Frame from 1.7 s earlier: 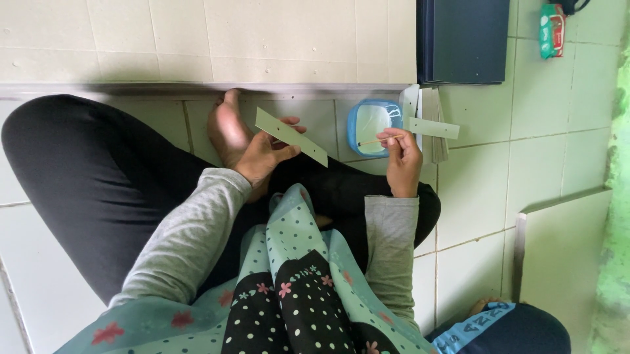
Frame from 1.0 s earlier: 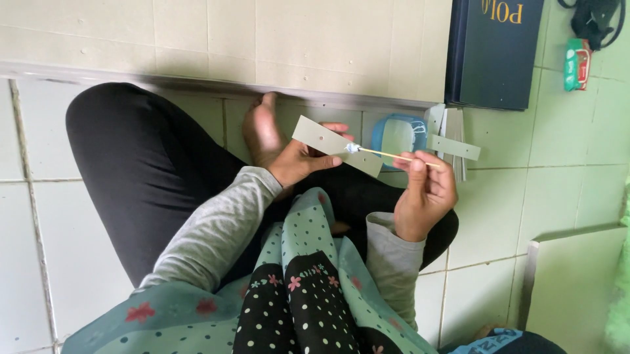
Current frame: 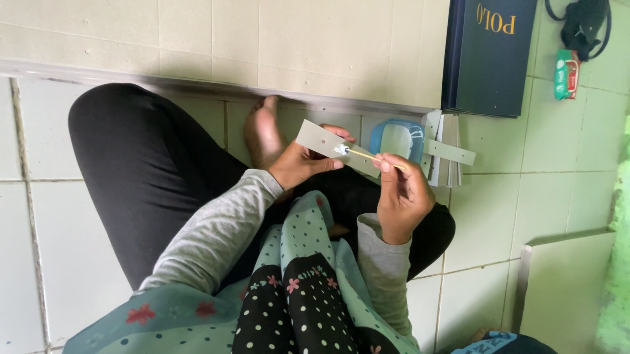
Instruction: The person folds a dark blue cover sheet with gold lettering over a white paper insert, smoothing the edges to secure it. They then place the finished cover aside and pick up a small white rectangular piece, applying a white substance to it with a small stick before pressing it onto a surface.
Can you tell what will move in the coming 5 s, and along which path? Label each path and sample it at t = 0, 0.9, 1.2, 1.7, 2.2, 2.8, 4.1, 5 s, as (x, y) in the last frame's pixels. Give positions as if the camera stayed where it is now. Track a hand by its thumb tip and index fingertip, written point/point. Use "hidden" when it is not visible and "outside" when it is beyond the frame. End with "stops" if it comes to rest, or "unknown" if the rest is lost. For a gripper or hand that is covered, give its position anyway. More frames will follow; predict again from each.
thin wooden glue applicator stick: (377, 159) (379, 162) (378, 157) (384, 159) (387, 165) (375, 160) (400, 168) (447, 163)
left hand: (344, 169)/(348, 135) (344, 171)/(348, 138) (344, 171)/(348, 137) (345, 170)/(349, 136) (344, 170)/(348, 133) (345, 174)/(349, 134) (344, 173)/(349, 128) (341, 161)/(340, 118)
right hand: (388, 161)/(386, 156) (391, 162)/(391, 159) (395, 158)/(393, 155) (396, 159)/(395, 155) (402, 164)/(400, 160) (389, 160)/(388, 156) (419, 172)/(417, 163) (470, 169)/(473, 164)

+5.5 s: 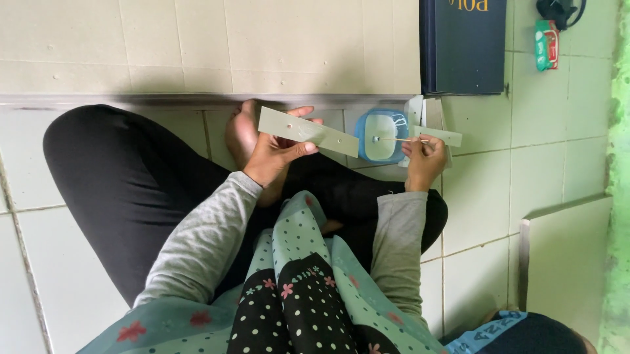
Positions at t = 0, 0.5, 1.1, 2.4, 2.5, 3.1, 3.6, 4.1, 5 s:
white card strip with two holes: (309, 132) (311, 135) (314, 135) (287, 126) (287, 126) (333, 66) (303, 75) stops
left hand: (315, 147)/(308, 109) (317, 150)/(311, 110) (316, 151)/(314, 116) (296, 121)/(291, 127) (295, 120)/(291, 129) (266, 107)/(262, 85) (271, 94)/(267, 66) (267, 91)/(265, 66) (265, 91)/(264, 69)
right hand: (416, 139)/(421, 137) (420, 137)/(428, 128) (332, 160)/(341, 130) (308, 131)/(301, 127) (308, 129)/(300, 124) (344, 81)/(345, 62) (323, 85)/(319, 71) (319, 86)/(318, 74) (328, 82)/(327, 65)

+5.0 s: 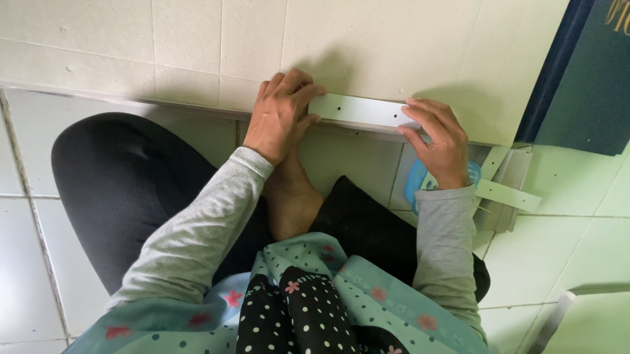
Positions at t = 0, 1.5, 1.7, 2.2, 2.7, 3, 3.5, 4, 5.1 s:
left hand: (316, 119)/(321, 95) (317, 121)/(319, 90) (316, 122)/(320, 91) (315, 122)/(321, 90) (311, 120)/(320, 103) (314, 120)/(321, 106) (314, 121)/(321, 106) (314, 117)/(320, 109) (316, 112)/(320, 114)
right hand: (397, 125)/(403, 107) (399, 126)/(420, 95) (399, 126)/(414, 98) (400, 125)/(400, 118) stops

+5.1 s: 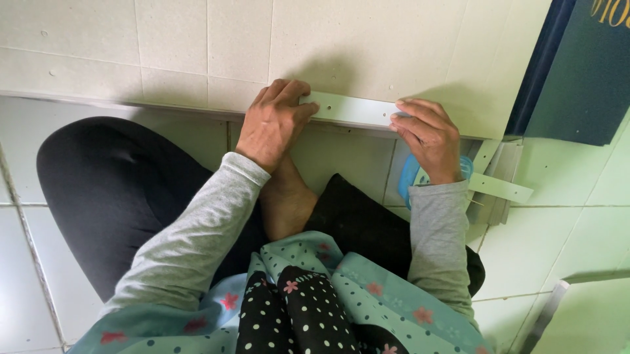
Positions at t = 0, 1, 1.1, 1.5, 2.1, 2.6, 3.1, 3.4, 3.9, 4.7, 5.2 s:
left hand: (307, 110)/(312, 112) (314, 118)/(326, 109) (316, 116)/(325, 112) (312, 123)/(327, 101) (317, 122)/(320, 99) (298, 121)/(321, 84) (299, 127)/(321, 89) (300, 127)/(319, 105) (296, 127)/(313, 116) (296, 128)/(312, 115) (313, 127)/(314, 110)
right hand: (391, 122)/(392, 116) (392, 126)/(391, 117) (394, 127)/(394, 116) (400, 130)/(410, 105) (386, 127)/(388, 107) (383, 129)/(394, 98) (387, 131)/(393, 101) (382, 132)/(386, 117) (380, 135)/(387, 116) (383, 133)/(385, 127) (390, 131)/(389, 121)

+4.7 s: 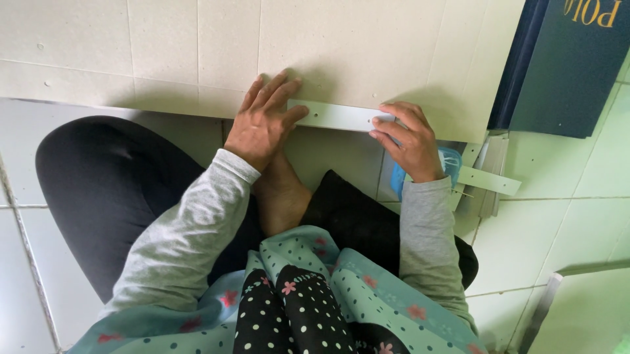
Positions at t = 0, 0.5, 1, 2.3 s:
left hand: (289, 127)/(304, 113) (304, 124)/(305, 108) (297, 95)/(299, 102) (304, 117)/(311, 118)
right hand: (373, 129)/(374, 123) (379, 126)/(377, 116) (388, 111)/(383, 109) (366, 132)/(371, 121)

